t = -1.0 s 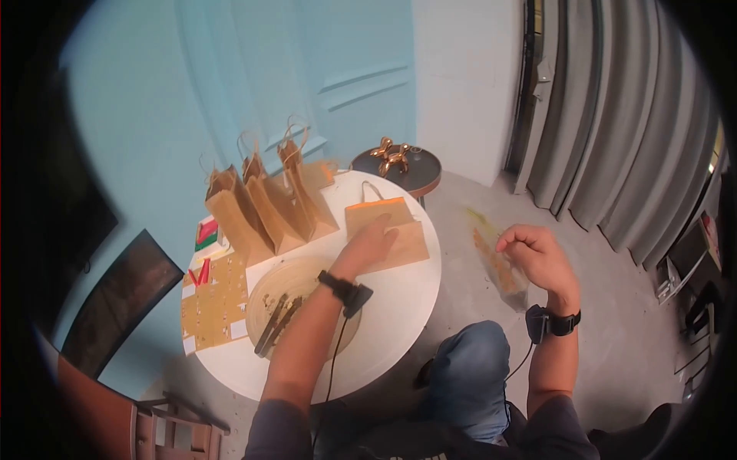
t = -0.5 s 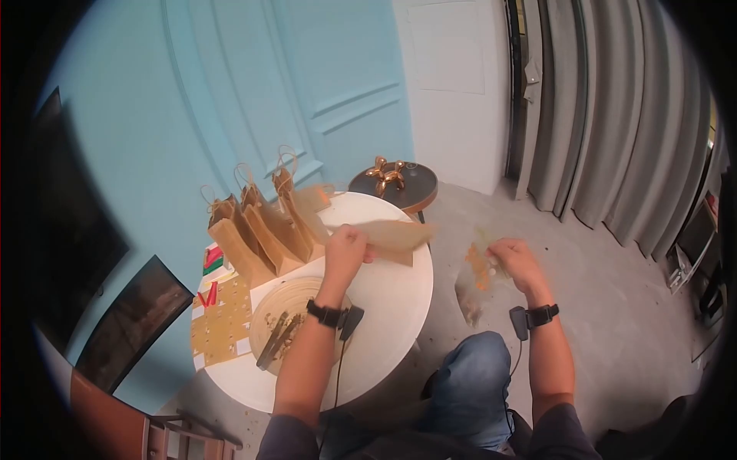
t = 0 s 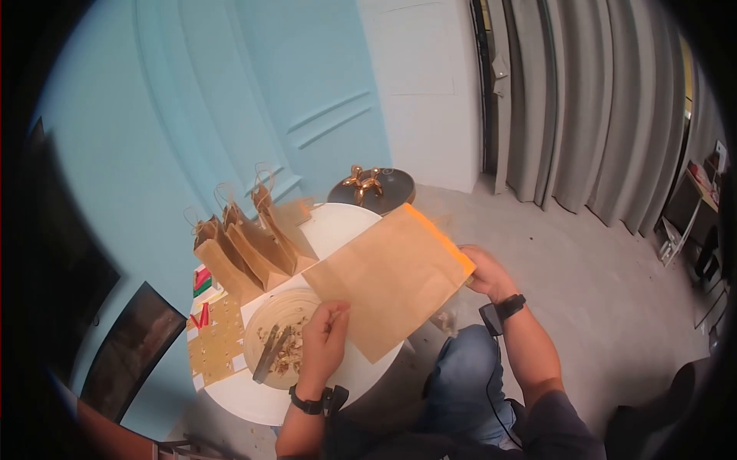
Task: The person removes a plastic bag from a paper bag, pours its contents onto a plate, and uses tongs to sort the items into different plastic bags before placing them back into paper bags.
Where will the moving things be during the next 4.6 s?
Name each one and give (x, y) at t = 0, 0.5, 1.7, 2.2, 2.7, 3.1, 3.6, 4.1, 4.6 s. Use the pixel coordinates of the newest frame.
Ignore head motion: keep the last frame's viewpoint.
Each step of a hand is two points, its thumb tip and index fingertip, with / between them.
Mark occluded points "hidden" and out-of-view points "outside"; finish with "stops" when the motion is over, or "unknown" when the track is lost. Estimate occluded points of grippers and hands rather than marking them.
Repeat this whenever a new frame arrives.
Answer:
brown paper bag with handles: (389, 282) (390, 281) (391, 284) (370, 291) (366, 297) (363, 295) (355, 293) (346, 304) (346, 312)
clear zip bag with orange dots: (449, 313) (463, 321) (457, 325) (478, 340) (425, 232) (498, 275) (401, 234) (367, 267) (366, 291)
left hand: (345, 315)/(347, 307) (346, 341)/(336, 323) (367, 339)/(384, 326) (362, 342)/(374, 326) (363, 347)/(377, 332) (357, 342)/(368, 326) (357, 355)/(367, 337) (368, 361)/(370, 349) (373, 356)/(359, 346)
right hand: (453, 247)/(441, 252) (456, 258)/(453, 267) (434, 265)/(459, 277) (487, 289)/(498, 313) (458, 161)/(450, 189) (553, 110)/(555, 171) (437, 155)/(425, 174) (366, 204)/(366, 221) (373, 276)/(384, 275)

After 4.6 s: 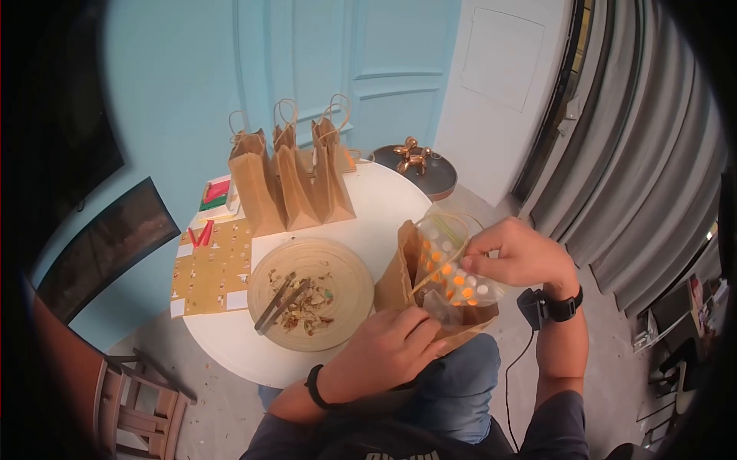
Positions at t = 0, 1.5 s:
brown paper bag with handles: (428, 292) (410, 265)
left hand: (441, 345)/(433, 332) (457, 311)/(442, 282)
right hand: (469, 264)/(474, 266) (418, 331)/(425, 312)

